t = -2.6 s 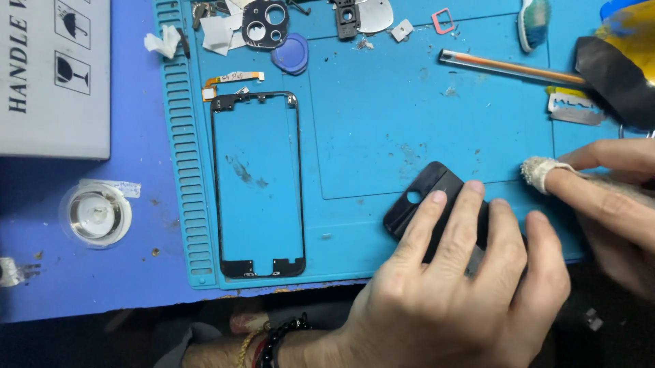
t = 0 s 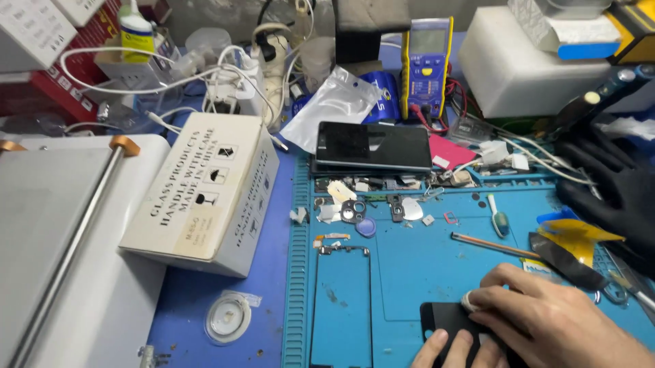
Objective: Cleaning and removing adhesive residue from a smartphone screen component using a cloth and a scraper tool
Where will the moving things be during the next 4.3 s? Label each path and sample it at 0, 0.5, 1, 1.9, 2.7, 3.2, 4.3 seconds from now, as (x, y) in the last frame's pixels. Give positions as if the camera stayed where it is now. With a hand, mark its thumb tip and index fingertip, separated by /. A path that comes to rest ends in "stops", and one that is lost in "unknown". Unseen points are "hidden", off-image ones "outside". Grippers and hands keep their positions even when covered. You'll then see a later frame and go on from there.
black smartphone screen: (473, 331) (480, 314) (491, 323) (478, 322) (485, 321) (483, 323) (499, 328)
white cleaning cloth: (470, 301) (548, 344) (522, 313) (464, 296) (506, 300) (458, 291) (532, 301)
left hand: outside/(509, 356) (501, 357)/(494, 344) (515, 364)/(501, 363) (487, 359)/outside (501, 352)/outside (497, 365)/outside (519, 352)/(504, 363)
right hand: (481, 318)/(474, 307) outside/(543, 335) (514, 316)/(535, 336) (461, 295)/(462, 293) (505, 303)/(507, 294) (456, 290)/(460, 288) (521, 306)/(518, 296)

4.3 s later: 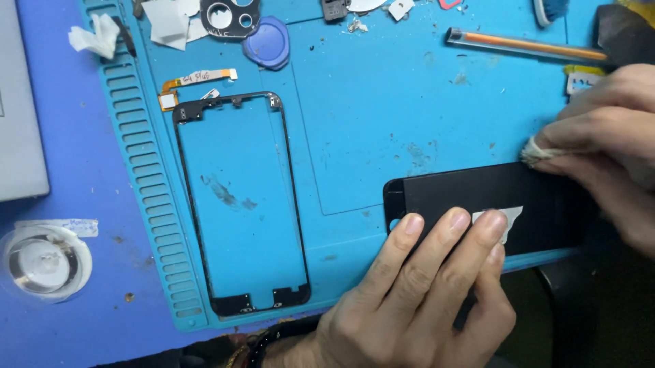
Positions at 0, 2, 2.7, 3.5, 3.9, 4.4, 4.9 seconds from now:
black smartphone screen: (486, 213) (440, 227) (427, 228) stops
white cleaning cloth: (538, 152) (616, 136) (516, 166) (484, 164) (412, 172) (503, 160) (407, 174)
left hand: (512, 247)/(488, 266) (487, 292)/(520, 272) (511, 260)/(486, 268) (501, 254)/(483, 261) (492, 264)/(477, 269) (501, 254)/(479, 265) (491, 269)/(480, 261)
right hand: (519, 162)/(515, 145) (599, 162)/(583, 134) (515, 173)/(512, 161) (470, 168)/(472, 167) (423, 168)/(425, 169) (472, 169)/(471, 162) (414, 169)/(418, 173)

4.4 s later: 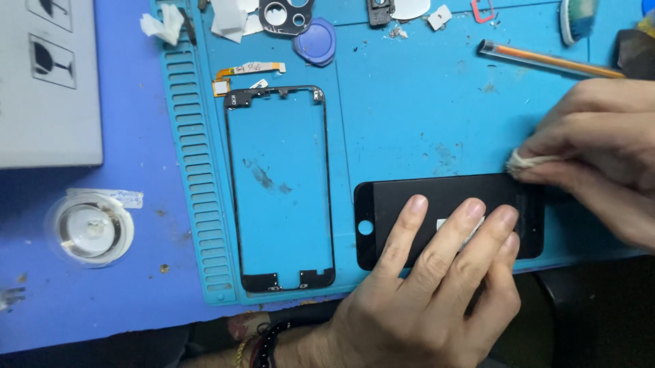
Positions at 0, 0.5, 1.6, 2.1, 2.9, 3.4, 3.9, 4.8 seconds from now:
black smartphone screen: (449, 220) (446, 221) (451, 220) (450, 215) (459, 222) (471, 228) (440, 227) (430, 218)
white cleaning cloth: (524, 163) (431, 171) hidden hidden (590, 166) (576, 180) (535, 192) (534, 182)
left hand: (519, 248)/(498, 257) (509, 260)/(498, 254) (523, 259)/(520, 245) (519, 244)/(524, 236) (603, 254)/(581, 199) (615, 292)/(548, 211) (523, 242)/(518, 213) (526, 241)/(507, 196)
right hand: (494, 169)/(493, 163) (438, 166)/(441, 171) unknown

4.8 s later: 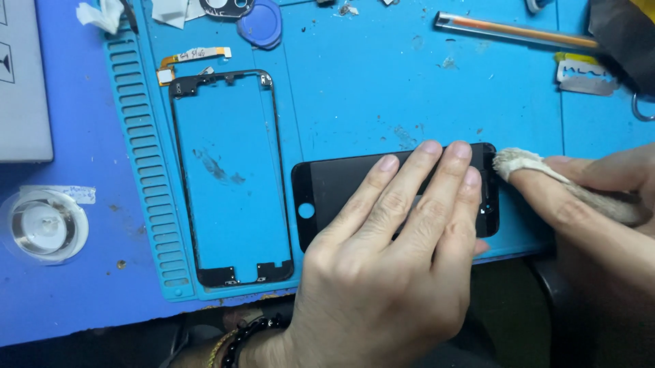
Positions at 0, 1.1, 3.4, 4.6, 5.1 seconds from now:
black smartphone screen: (395, 200) (401, 203) (422, 207) (421, 204) (399, 196)
white cleaning cloth: (522, 165) (515, 148) hidden hidden hidden
left hand: (491, 220)/(475, 174) (496, 224)/(476, 175) (516, 235)/(506, 183) (522, 236)/(500, 181) (505, 229)/(480, 171)
right hand: (549, 221)/(526, 193) (548, 191)/(500, 144) unknown

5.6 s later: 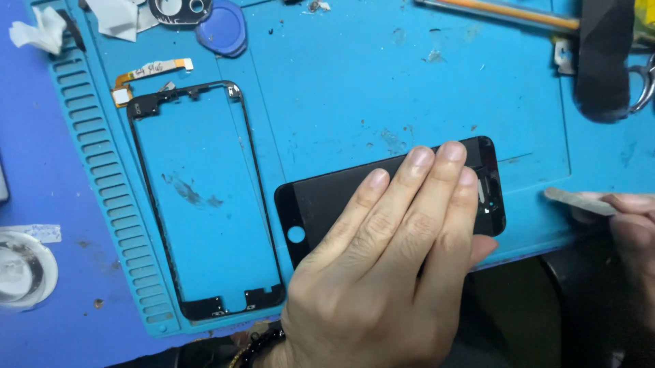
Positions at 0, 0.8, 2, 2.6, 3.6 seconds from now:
metal scraper tool: (609, 210) (564, 211) (555, 221) stops
right hand: (619, 222)/(605, 194) (550, 210)/(580, 209) (534, 209)/(565, 208) (530, 212)/(559, 203) (524, 197)/(540, 208)

